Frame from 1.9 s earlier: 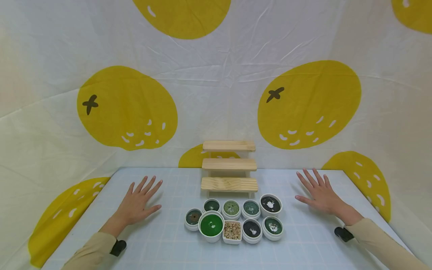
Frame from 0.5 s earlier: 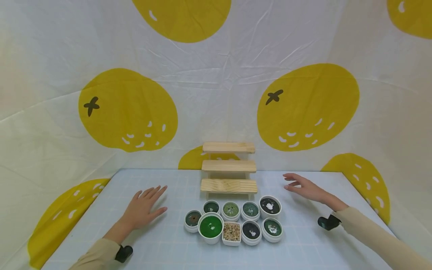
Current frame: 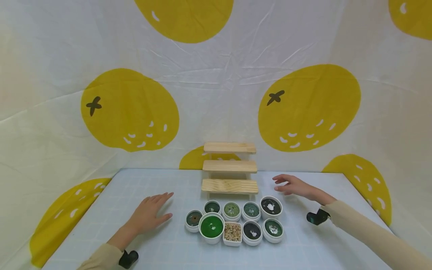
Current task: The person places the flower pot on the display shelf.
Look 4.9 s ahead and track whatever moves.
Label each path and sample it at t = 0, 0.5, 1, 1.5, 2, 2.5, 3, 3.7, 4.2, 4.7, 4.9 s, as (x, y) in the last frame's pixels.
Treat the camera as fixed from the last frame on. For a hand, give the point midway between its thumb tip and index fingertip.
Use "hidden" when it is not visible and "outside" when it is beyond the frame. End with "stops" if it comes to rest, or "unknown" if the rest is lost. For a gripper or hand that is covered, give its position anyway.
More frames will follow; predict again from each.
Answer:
small white pot with gray-green top and orange center: (194, 221) (194, 221) (194, 221) (194, 221) (194, 221) (194, 221) (194, 220) (192, 216) (192, 208) (194, 201) (196, 199)
left hand: (170, 206) (180, 212) (187, 214) (191, 217) (193, 220) (194, 222) (194, 223) (192, 219) (191, 211) (195, 204) (197, 201)
right hand: (274, 186) (264, 181) (256, 184) (254, 184) stops

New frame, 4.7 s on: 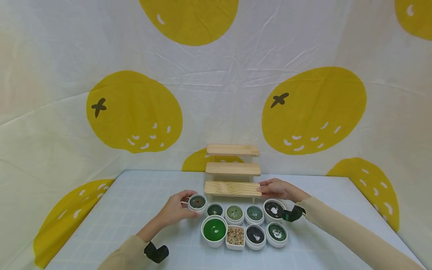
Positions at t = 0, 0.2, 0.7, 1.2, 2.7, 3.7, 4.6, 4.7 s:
small white pot with gray-green top and orange center: (197, 203) (199, 201) (206, 194) (210, 188) (230, 164) (238, 155) (242, 152) (243, 152)
left hand: (198, 206) (200, 203) (206, 195) (210, 191) (231, 166) (239, 157) (244, 153) (244, 153)

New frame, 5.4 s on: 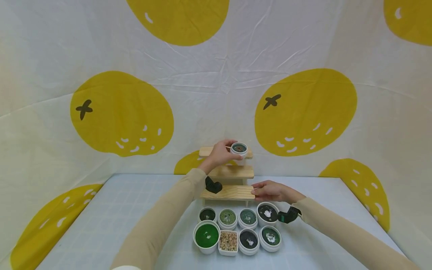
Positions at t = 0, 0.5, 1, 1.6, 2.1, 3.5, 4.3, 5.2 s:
left hand: (240, 151) (243, 150) (246, 149) (245, 148) (245, 146) (230, 150) (222, 167) (210, 190)

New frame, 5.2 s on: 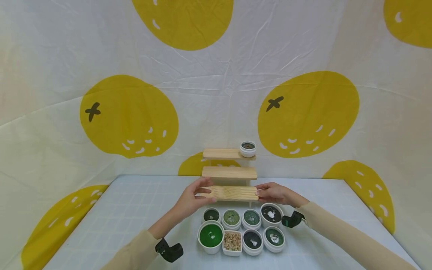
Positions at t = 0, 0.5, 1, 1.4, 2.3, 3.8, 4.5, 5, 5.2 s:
large white pot with bright green top: (211, 236) (211, 236) (211, 236) (211, 236) (211, 236) (210, 240) (208, 229) (212, 220) (213, 216)
left hand: (214, 190) (212, 209) (208, 225) (207, 231) (208, 239) (209, 242) (207, 230) (211, 222) (213, 218)

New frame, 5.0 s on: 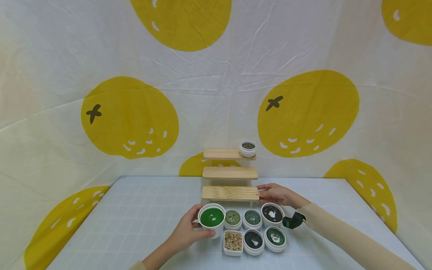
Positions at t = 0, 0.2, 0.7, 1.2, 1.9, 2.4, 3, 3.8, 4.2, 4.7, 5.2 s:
large white pot with bright green top: (212, 220) (213, 216) (218, 206) (222, 192) (223, 174) (224, 164) (227, 157) (228, 147) stops
left hand: (211, 221) (213, 218) (218, 207) (221, 193) (223, 175) (223, 164) (226, 156) (228, 146) stops

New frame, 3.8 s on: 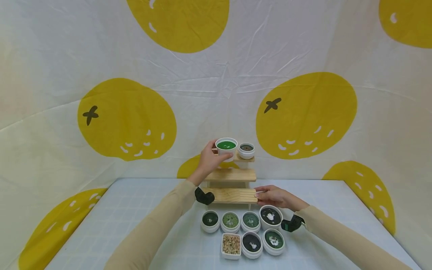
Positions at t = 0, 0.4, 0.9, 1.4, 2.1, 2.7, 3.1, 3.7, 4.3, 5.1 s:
left hand: (227, 147) (227, 145) (228, 146) (228, 147) (226, 148) (225, 148) (221, 149) (213, 157) (210, 168) (206, 185)

